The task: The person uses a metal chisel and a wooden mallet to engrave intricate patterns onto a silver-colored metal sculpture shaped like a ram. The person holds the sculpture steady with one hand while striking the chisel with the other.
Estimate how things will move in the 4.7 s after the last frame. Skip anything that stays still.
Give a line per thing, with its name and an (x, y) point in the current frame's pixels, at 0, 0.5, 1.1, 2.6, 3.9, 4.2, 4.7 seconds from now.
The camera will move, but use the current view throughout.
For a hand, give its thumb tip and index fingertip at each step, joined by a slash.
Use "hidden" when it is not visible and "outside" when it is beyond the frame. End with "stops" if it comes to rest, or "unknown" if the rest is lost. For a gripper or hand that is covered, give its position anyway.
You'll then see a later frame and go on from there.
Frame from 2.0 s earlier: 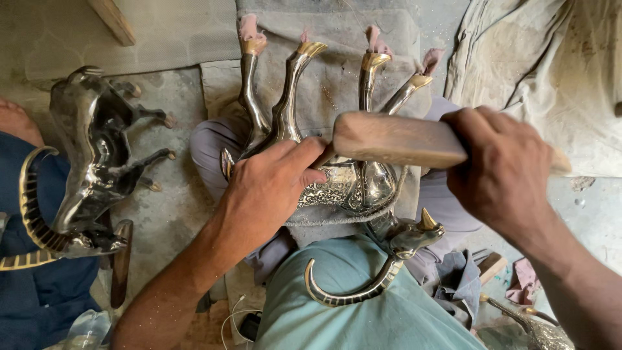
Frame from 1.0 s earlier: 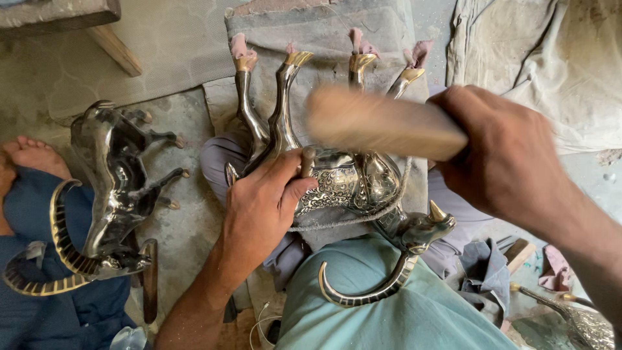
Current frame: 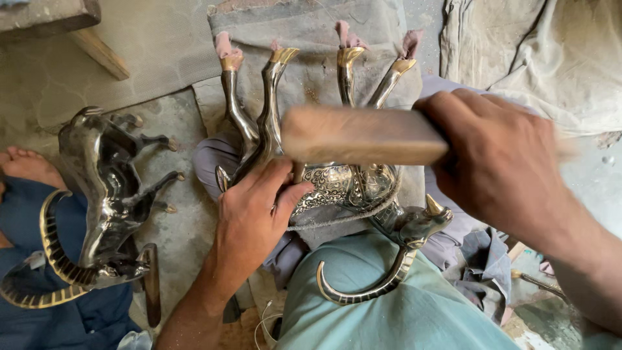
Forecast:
wooden mallet stick: (423, 138) (400, 132) (426, 152) (431, 190) (440, 236) (498, 206) (451, 203)
small metal chisel: (297, 172) (293, 166) hidden (321, 170) (268, 173) (169, 188) (301, 137)
left hand: (309, 185)/(292, 167) (306, 177)/(292, 170) (309, 180)/(295, 162) (321, 186)/(324, 162) (280, 187)/(277, 171) (192, 189)/(166, 171) (311, 154)/(294, 126)
right hand: (427, 148)/(432, 115) (428, 159)/(428, 122) (427, 158)/(434, 127) (429, 211)/(451, 166) (429, 253)/(451, 221) (457, 216)/(498, 200) (434, 234)/(458, 182)

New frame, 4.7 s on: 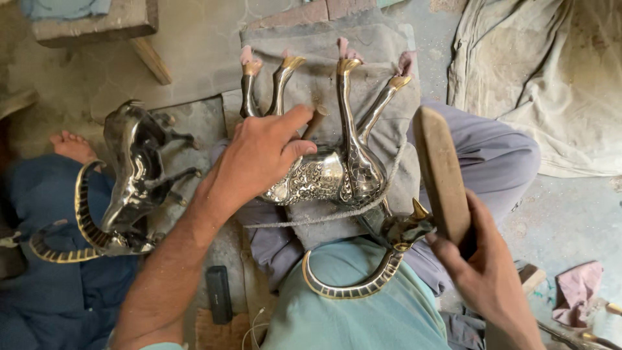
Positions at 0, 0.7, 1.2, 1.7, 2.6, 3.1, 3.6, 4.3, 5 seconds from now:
wooden mallet stick: (452, 209) (413, 198) (435, 191) (406, 203) (413, 211) (424, 204) (440, 207) (422, 193) (443, 189)
small metal chisel: (311, 127) (339, 136) (350, 134) (341, 136) (344, 135) (346, 135) (335, 142) (329, 143) (325, 146)
left hand: (318, 144)/(305, 116) (330, 153)/(334, 128) (333, 144)/(344, 124) (330, 143)/(347, 125) (322, 150)/(339, 130) (322, 143)/(346, 125) (324, 156)/(334, 131) (313, 156)/(328, 135) (308, 160)/(322, 139)
right hand: (432, 237)/(460, 189) (412, 248)/(433, 178) (419, 241)/(450, 177) (406, 254)/(432, 188) (417, 254)/(442, 194) (429, 243)/(463, 189) (437, 239)/(456, 185) (438, 231)/(449, 178) (446, 221)/(449, 170)

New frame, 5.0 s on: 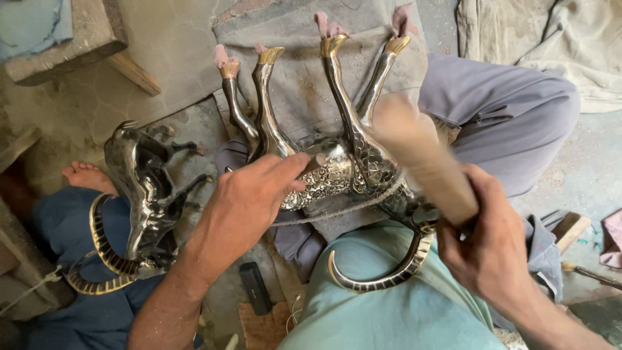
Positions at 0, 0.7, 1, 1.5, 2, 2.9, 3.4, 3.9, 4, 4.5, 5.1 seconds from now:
wooden mallet stick: (447, 190) (458, 188) (425, 189) (423, 182) (468, 147) (406, 117) (401, 97) (370, 84) (372, 117) (321, 146) (367, 150)
small metal chisel: (311, 165) (309, 168) (304, 172) (307, 175) (309, 174) (300, 174) (287, 179) (279, 181) (280, 182) (285, 187) hidden
left hand: (294, 183)/(305, 159) (292, 188)/(302, 161) (290, 189)/(303, 159) (289, 192)/(301, 168) (286, 192)/(298, 169) (302, 189)/(293, 167) (293, 192)/(276, 173) (293, 194)/(273, 179) (296, 194)/(279, 184) (299, 197)/(283, 192) (305, 203)/(291, 200)
right hand: (454, 223)/(451, 170) (447, 217)/(454, 167) (447, 218)/(447, 166) (459, 199)/(455, 152) (452, 177)/(450, 134) (419, 138)/(405, 91) (433, 93)/(400, 70) (379, 104)/(358, 86) (386, 98)/(365, 86) (348, 145)/(315, 126) (376, 138)/(346, 132)

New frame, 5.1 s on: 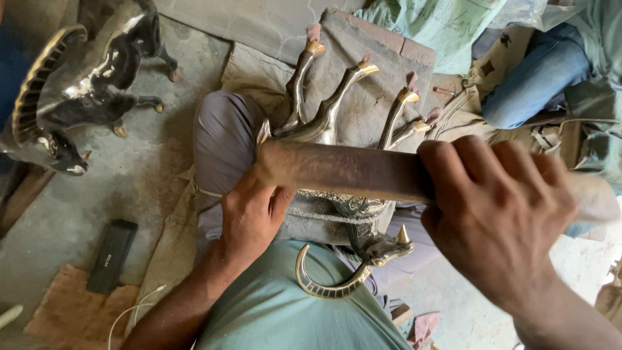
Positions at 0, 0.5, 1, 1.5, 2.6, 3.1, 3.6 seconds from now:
wooden mallet stick: (428, 178) (413, 172) (378, 200) (345, 223) (445, 189) (456, 172) (426, 186)
left hand: (290, 186)/(280, 175) (292, 184)/(286, 177) (284, 195)/(277, 186) (295, 194)/(287, 193) (284, 197)/(274, 190) (283, 200)/(272, 192) (290, 170)/(281, 152)
right hand: (437, 175)/(430, 157) (426, 173)/(420, 146) (392, 179)/(407, 157) (373, 175)/(372, 159) (398, 171)/(410, 169) (382, 177)/(403, 177) (435, 206)/(460, 173)

